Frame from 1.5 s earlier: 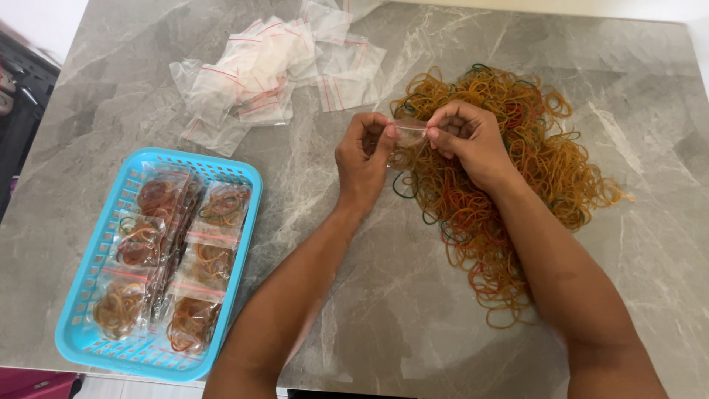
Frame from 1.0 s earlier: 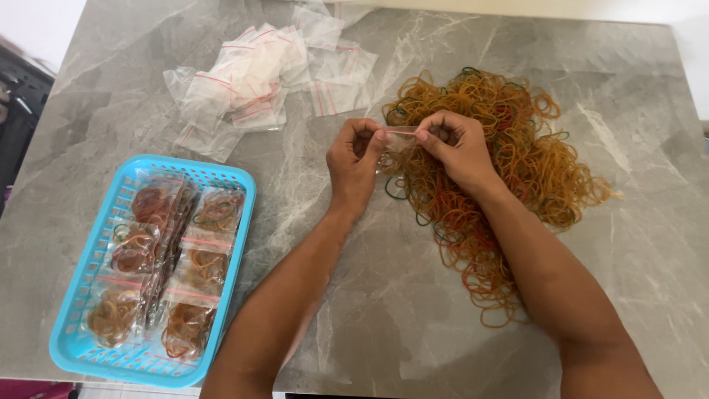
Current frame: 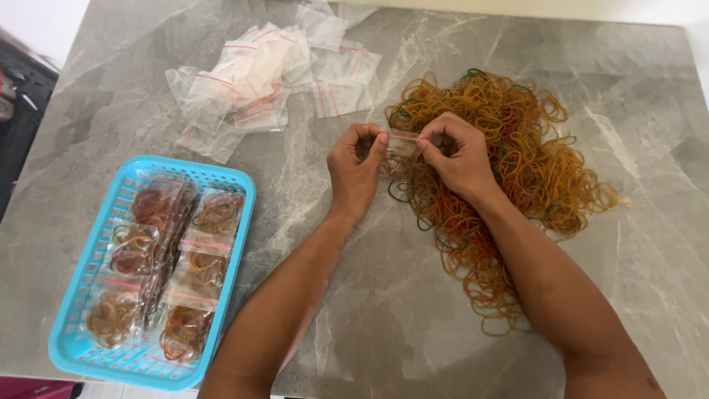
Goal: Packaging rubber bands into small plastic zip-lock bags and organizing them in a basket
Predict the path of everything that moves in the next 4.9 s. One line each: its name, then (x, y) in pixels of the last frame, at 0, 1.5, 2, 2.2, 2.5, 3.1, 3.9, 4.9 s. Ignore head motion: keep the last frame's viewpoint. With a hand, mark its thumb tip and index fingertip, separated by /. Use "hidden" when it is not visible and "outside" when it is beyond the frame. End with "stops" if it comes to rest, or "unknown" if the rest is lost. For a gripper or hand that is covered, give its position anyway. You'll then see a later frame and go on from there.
small clear zip-lock bag of rubber bands: (400, 152) (407, 161) (407, 160) (407, 160) (406, 159) (411, 153) stops
left hand: (384, 135)/(383, 136) (402, 148)/(398, 144) (401, 144)/(398, 142) (401, 144)/(397, 143) (398, 143)/(394, 142) (395, 139)/(391, 140) (405, 146)/(403, 139) (408, 146)/(406, 143)
right hand: (419, 138)/(421, 139) (416, 150)/(419, 146) (420, 147)/(421, 145) (419, 147)/(420, 146) (417, 144)/(418, 141) (402, 154)/(399, 145) (408, 150)/(402, 151) (409, 151)/(406, 157)

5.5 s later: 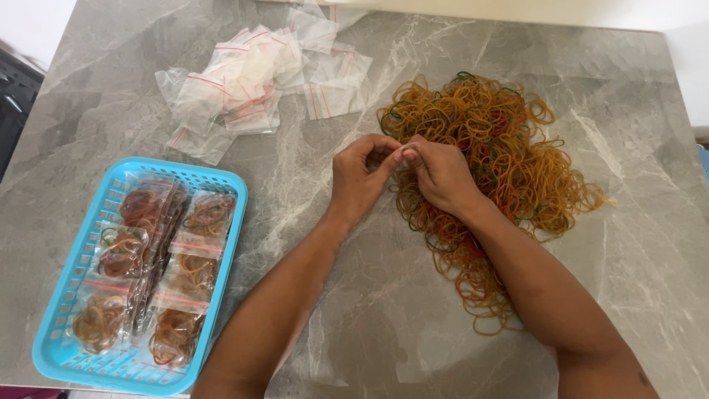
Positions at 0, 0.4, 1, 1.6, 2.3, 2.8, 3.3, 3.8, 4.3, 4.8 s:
left hand: (405, 150)/(400, 147) (401, 149)/(397, 148) (399, 150)/(396, 147) (405, 158)/(401, 155) (400, 157)/(399, 154) (399, 156)/(397, 156) (392, 149)/(389, 149) (379, 138)/(378, 143) (400, 151)/(399, 147) (403, 154)/(398, 152)
right hand: (406, 148)/(409, 161) (401, 150)/(409, 165) (401, 152)/(408, 167) (403, 155)/(401, 150) (410, 145)/(411, 153) (418, 136)/(420, 142) (424, 132)/(432, 135) (423, 138)/(425, 138) (411, 147)/(415, 148) (409, 150)/(413, 154)

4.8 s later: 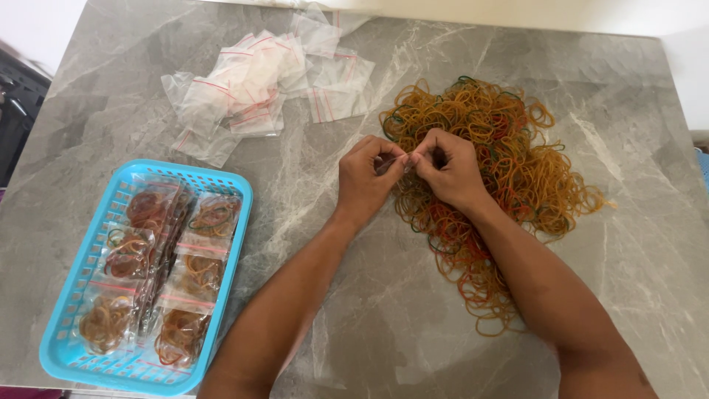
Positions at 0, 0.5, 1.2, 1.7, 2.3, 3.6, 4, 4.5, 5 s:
small clear zip-lock bag of rubber bands: (405, 168) (405, 166) (402, 160) (402, 157) (406, 148) (406, 134) (387, 125) (398, 127) (389, 126)
left hand: (405, 157)/(401, 155) (402, 152)/(397, 150) (390, 143)/(386, 142) (390, 139)/(384, 138) (407, 150)/(390, 131) (388, 146)/(367, 125) (388, 143)/(369, 127) stops
right hand: (412, 152)/(416, 157) (417, 146)/(416, 151) (421, 141)/(421, 148) (426, 138)/(421, 141) (414, 138)/(411, 145) (431, 135)/(434, 127) (412, 147)/(412, 143) (416, 146)/(415, 143) (415, 143)/(411, 133)

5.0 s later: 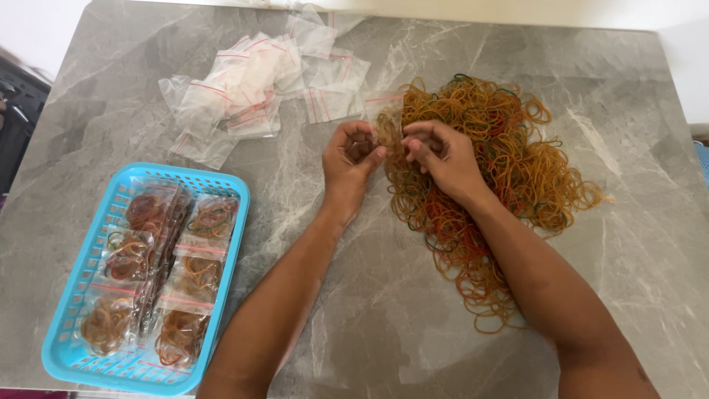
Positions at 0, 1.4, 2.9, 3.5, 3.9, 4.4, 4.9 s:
small clear zip-lock bag of rubber bands: (384, 124) (399, 133) (405, 142) (405, 143) (401, 146) (403, 145) (407, 138)
left hand: (387, 146)/(369, 128) (392, 143)/(383, 141) (392, 143)/(387, 141) (396, 146)/(388, 138) (391, 144)/(385, 139) (388, 138)/(383, 134) (401, 150)/(392, 139)
right hand: (411, 141)/(406, 131) (413, 142)/(412, 138) (416, 140)/(416, 140) (415, 141)/(416, 140) (413, 143)/(413, 143) (416, 141)/(416, 139) (419, 140)/(420, 137)

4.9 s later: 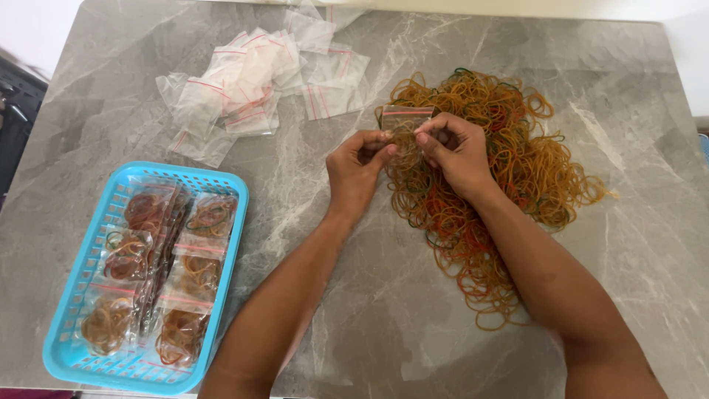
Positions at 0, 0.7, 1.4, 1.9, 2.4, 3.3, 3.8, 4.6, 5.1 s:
small clear zip-lock bag of rubber bands: (405, 134) (408, 145) (396, 156) (312, 211) (251, 265) (118, 344) outside (90, 393) (116, 381)
left hand: (399, 146)/(390, 136) (396, 150)/(384, 140) (382, 165)/(360, 149) (322, 236)/(309, 201) (286, 366)/(245, 303) outside/(124, 396) outside/(93, 345) (113, 384)/(94, 368) outside/(137, 381)
right hand: (417, 136)/(418, 132) (414, 161)/(413, 129) (425, 142)/(423, 112) (354, 193)/(350, 186) (278, 222)/(278, 225) (159, 293)/(146, 297) (88, 369)/(54, 347) (154, 320)/(157, 325) (186, 312)/(182, 314)

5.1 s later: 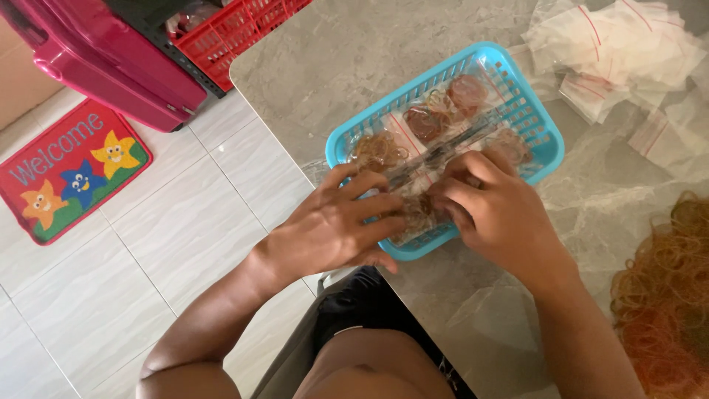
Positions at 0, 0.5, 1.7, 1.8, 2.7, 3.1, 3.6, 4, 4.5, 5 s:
left hand: (404, 270)/(399, 223) (398, 294)/(403, 232) (404, 300)/(427, 230) (399, 297)/(425, 230) (404, 297)/(421, 229) (416, 314)/(445, 215) (419, 296)/(440, 209) (419, 305)/(441, 215) (439, 327)/(477, 227) (539, 385)/(608, 311)
right hand: (444, 201)/(438, 199) (441, 210)/(446, 197) (471, 224)/(471, 218) (471, 225)/(467, 217) (461, 217)/(474, 208) (476, 219)/(468, 193) (465, 212)/(455, 187) (469, 215)/(463, 187) (543, 185)/(548, 158) (630, 207)/(665, 179)

